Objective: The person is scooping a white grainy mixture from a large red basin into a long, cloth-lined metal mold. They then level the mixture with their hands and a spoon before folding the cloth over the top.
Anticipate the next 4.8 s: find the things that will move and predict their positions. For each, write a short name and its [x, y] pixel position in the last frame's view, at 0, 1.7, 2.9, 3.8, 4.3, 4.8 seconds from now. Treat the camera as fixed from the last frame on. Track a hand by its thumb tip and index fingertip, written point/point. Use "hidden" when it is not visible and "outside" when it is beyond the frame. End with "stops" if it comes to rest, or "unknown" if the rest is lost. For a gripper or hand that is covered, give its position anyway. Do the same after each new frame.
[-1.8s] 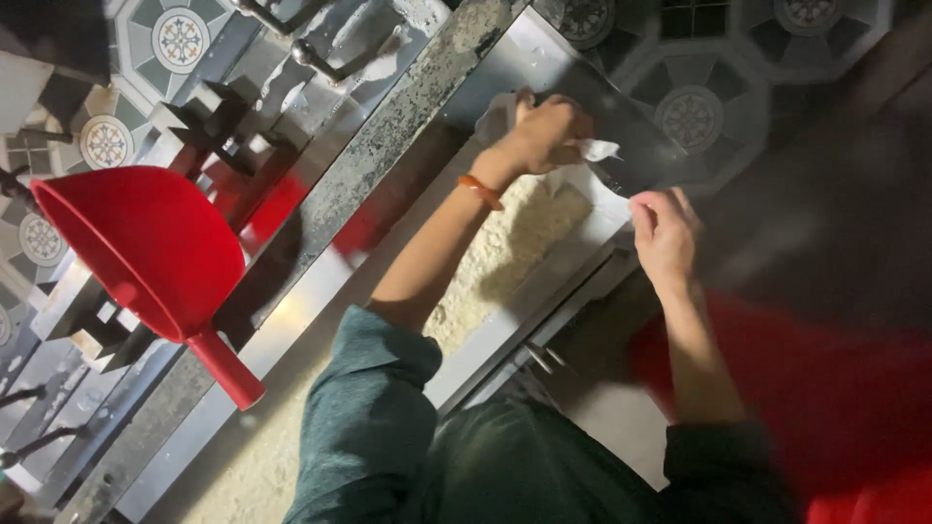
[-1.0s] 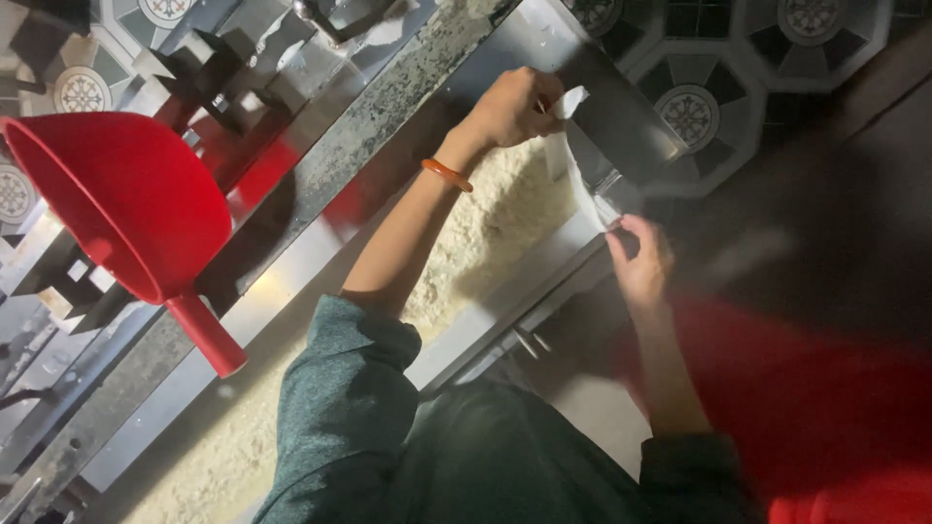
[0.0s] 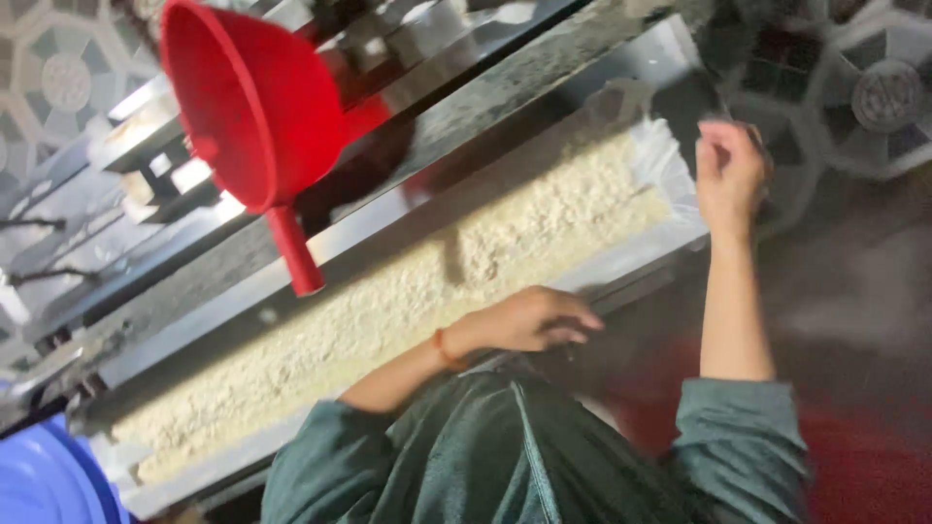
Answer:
red plastic scoop: [259, 114] [631, 180] [567, 253] [438, 311] [362, 336] [320, 380]
white lining cloth: [422, 332] [422, 332] [378, 367] [371, 360] [367, 364] [361, 355]
left hand: [581, 341]/[599, 328] [116, 405]/[97, 403] [116, 448]/[112, 455] [112, 451]/[114, 458] [109, 457]/[110, 455] [117, 449]/[115, 446]
right hand: [706, 146]/[703, 133] [674, 292]/[682, 274] [633, 347]/[625, 297] [508, 396]/[493, 348] [400, 401]/[399, 363] [372, 452]/[362, 416]

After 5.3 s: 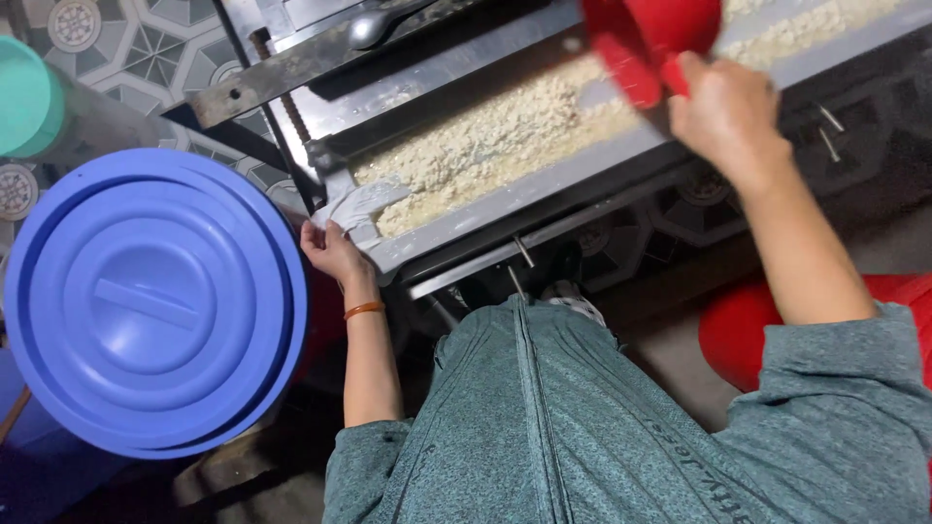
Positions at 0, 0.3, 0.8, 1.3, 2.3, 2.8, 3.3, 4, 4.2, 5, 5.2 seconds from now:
red plastic scoop: [651, 32] [607, 64] [549, 84] [481, 107] [692, 61] [617, 68] [413, 137] [448, 120] [501, 89] [223, 250] [161, 266]
white lining cloth: [612, 134] [596, 155] [637, 116] [611, 121] [627, 130] [590, 149] [603, 132] [606, 126] [606, 129] [528, 162] [537, 153]
left hand: [326, 223]/[308, 222] [344, 211]/[328, 196] [354, 208]/[349, 199] [357, 208]/[353, 199] [345, 210]/[347, 203] [347, 217]/[348, 208] [352, 214]/[353, 206] [352, 214]/[352, 208] [352, 214]/[352, 208] [379, 263]/[374, 261] [379, 255]/[374, 248]
right hand: [689, 94]/[680, 73] [662, 146]/[654, 110] [596, 168]/[585, 130] [542, 182]/[523, 143] [760, 161]/[753, 112] [694, 151]/[676, 106] [509, 203]/[471, 171] [530, 171]/[493, 152] [587, 174]/[562, 132] [280, 270]/[273, 253] [251, 298]/[240, 246]

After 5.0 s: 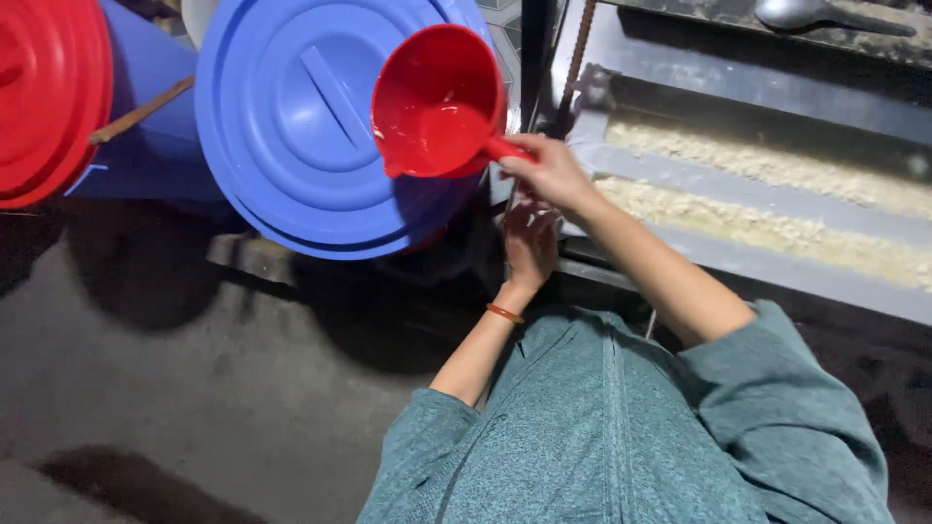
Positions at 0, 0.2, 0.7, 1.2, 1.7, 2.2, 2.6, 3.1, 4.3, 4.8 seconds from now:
red plastic scoop: [440, 102] [377, 78] stops
white lining cloth: [801, 245] [815, 243] [882, 266] [916, 259] outside [818, 267] [922, 287] outside outside [831, 269]
left hand: [560, 218]/[561, 213] [567, 211]/[568, 201] [609, 145]/[602, 141] [598, 161]/[600, 165] [577, 185]/[583, 179] [543, 198]/[545, 189] [533, 192]/[532, 187] [527, 188]/[529, 182] [519, 204]/[518, 211] [511, 189]/[504, 193]
right hand: [500, 166]/[499, 144] [464, 173]/[479, 117] [739, 243]/[741, 222] [806, 214]/[793, 190] [874, 270]/[887, 260] outside outside outside outside outside

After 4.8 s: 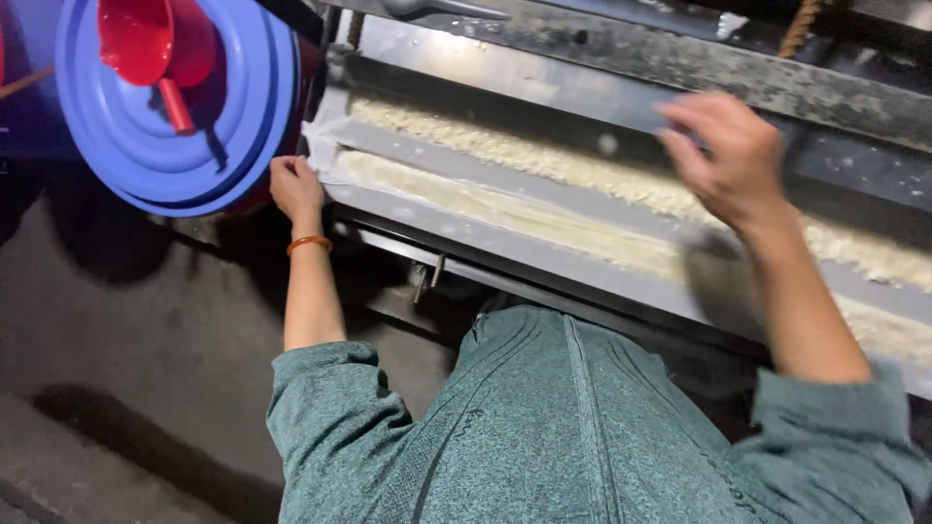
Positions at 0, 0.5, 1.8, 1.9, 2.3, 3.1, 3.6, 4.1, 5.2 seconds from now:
metal spoon: [430, 6] [418, 12] [855, 338] [843, 333] [770, 299] [676, 265] [537, 228] [374, 163] [418, 1]
white lining cloth: [612, 247] [568, 229] [629, 259] [623, 257] [639, 259] [638, 257] [608, 248] [546, 227] [567, 227]
left hand: [300, 158]/[296, 162] [300, 159]/[293, 151] [286, 154]/[275, 150] [285, 154]/[274, 149] [290, 155]/[281, 150] [291, 149]/[288, 145] [310, 121]/[306, 117] [312, 117]/[313, 121] [309, 130]/[305, 132]
right hand: [663, 130]/[660, 112] [458, 23]/[458, 10] [854, 376]/[865, 358] [843, 371]/[853, 353] [777, 339]/[777, 323] [689, 300]/[693, 282] [570, 251]/[565, 235] [419, 181]/[397, 170] [460, 198]/[471, 182]

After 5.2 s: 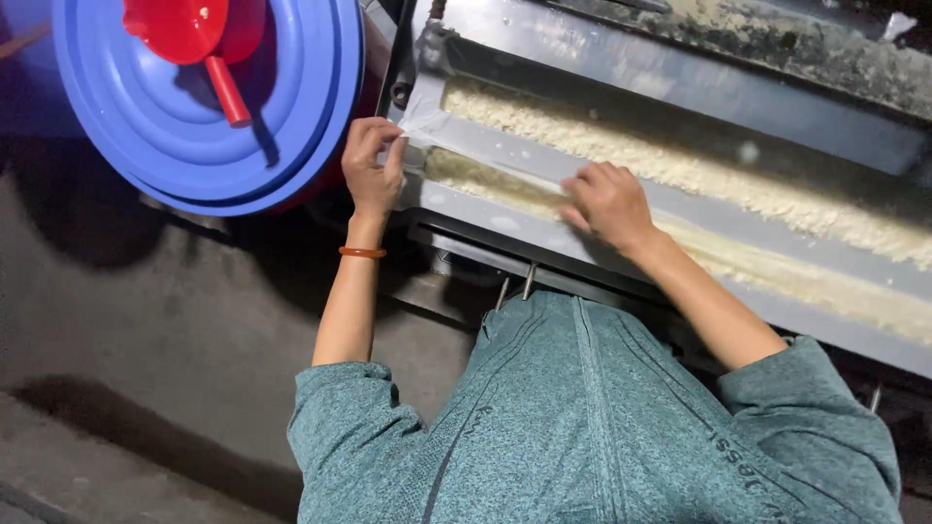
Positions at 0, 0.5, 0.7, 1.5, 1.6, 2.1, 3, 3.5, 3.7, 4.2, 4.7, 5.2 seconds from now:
white lining cloth: [706, 250] [689, 259] [687, 257] [675, 258] [674, 256] [633, 242] [636, 250] [689, 245] [681, 239] [673, 270] stops
white lining cloth: [721, 182] [721, 182] [721, 182] [721, 182] [721, 182] [721, 182] [721, 182] [721, 182] [721, 182] [671, 174] [681, 186] [703, 201]
left hand: [405, 133]/[402, 137] [563, 235]/[567, 229] [546, 211]/[543, 218] [707, 262]/[711, 265] [698, 269]/[706, 274] [695, 285]/[717, 290] [601, 248]/[604, 233] [389, 138]/[371, 136] [382, 147]/[372, 142] [388, 124]/[380, 126] [350, 26]/[344, 28] [585, 124]/[578, 121]
right hand: [558, 207]/[570, 189] [578, 244]/[578, 241] [728, 254]/[727, 261] [922, 305]/[912, 309] [930, 317]/[919, 324] outside outside unknown

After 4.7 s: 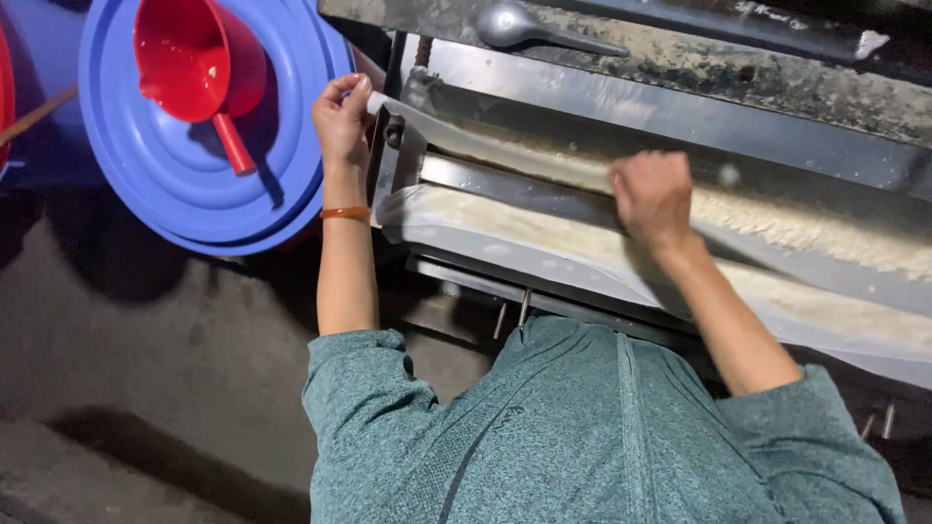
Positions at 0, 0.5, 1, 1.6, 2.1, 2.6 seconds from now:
white lining cloth: [692, 201] [720, 213] [740, 225] [702, 216] [715, 208] [736, 221]
left hand: [366, 80]/[360, 81] [589, 156]/[582, 154] [555, 153]/[535, 122] [869, 259]/[930, 235] outside outside
right hand: [620, 165]/[611, 182] [635, 202]/[663, 162] [863, 239]/[927, 197] outside outside outside

